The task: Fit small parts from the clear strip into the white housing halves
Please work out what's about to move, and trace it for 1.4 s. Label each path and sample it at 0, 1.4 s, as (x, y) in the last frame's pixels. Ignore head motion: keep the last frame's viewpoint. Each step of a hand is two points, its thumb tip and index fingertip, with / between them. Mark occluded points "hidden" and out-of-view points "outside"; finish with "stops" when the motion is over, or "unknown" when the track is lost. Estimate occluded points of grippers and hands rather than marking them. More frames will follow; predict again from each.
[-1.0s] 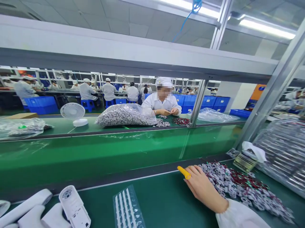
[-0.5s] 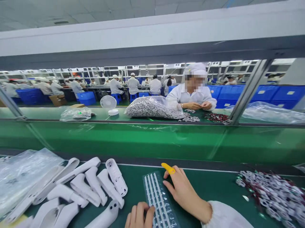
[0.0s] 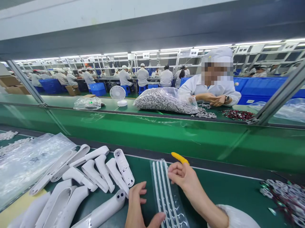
clear plastic strip of small parts: (167, 193) (150, 195)
left hand: (162, 209)/(146, 184) (160, 201)/(155, 198)
right hand: (168, 172)/(170, 172) (169, 194)/(166, 193)

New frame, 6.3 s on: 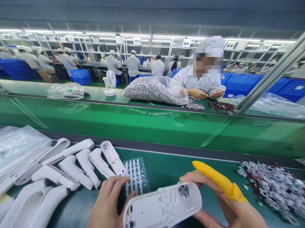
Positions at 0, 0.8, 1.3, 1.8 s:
clear plastic strip of small parts: (136, 184) (144, 194) (144, 193) (138, 190)
left hand: (134, 194)/(131, 179) (149, 211)/(139, 177) (148, 206)/(138, 174) (149, 194)/(149, 197)

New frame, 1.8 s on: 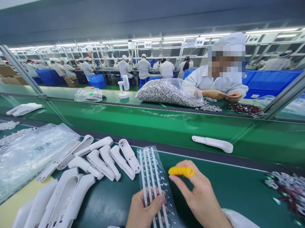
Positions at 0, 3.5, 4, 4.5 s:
clear plastic strip of small parts: (155, 187) (170, 184) stops
white housing half: (122, 161) (190, 207) (188, 206) (194, 206)
right hand: (170, 176)/(170, 175) (210, 200)/(203, 184) (208, 201)/(203, 185) (221, 203)/(220, 183)

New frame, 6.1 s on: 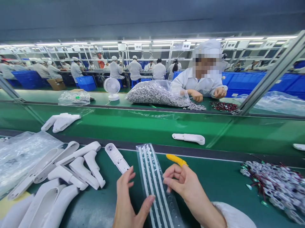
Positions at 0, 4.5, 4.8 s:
clear plastic strip of small parts: (156, 186) (158, 179) (158, 179)
white housing half: (118, 159) (129, 192) (129, 192)
left hand: (146, 188)/(133, 167) (121, 188)/(126, 189) (122, 190)/(127, 190)
right hand: (162, 178)/(168, 177) (144, 178)/(141, 177) (142, 177)/(141, 186)

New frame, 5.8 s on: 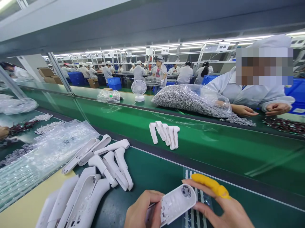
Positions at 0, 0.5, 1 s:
white housing half: (175, 204) (172, 207) (169, 207)
right hand: (188, 197)/(182, 181) (189, 197)/(182, 183) (185, 203)/(180, 188)

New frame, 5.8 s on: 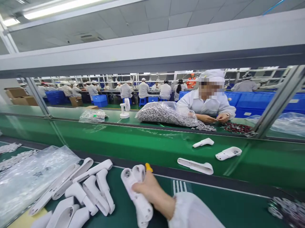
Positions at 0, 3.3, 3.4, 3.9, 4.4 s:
clear plastic strip of small parts: (181, 188) (179, 223) (179, 224) outside outside
bunch of white housing halves: (137, 193) (123, 201) stops
right hand: (132, 190)/(138, 172) (187, 192)/(191, 187) (193, 197)/(194, 190) outside outside

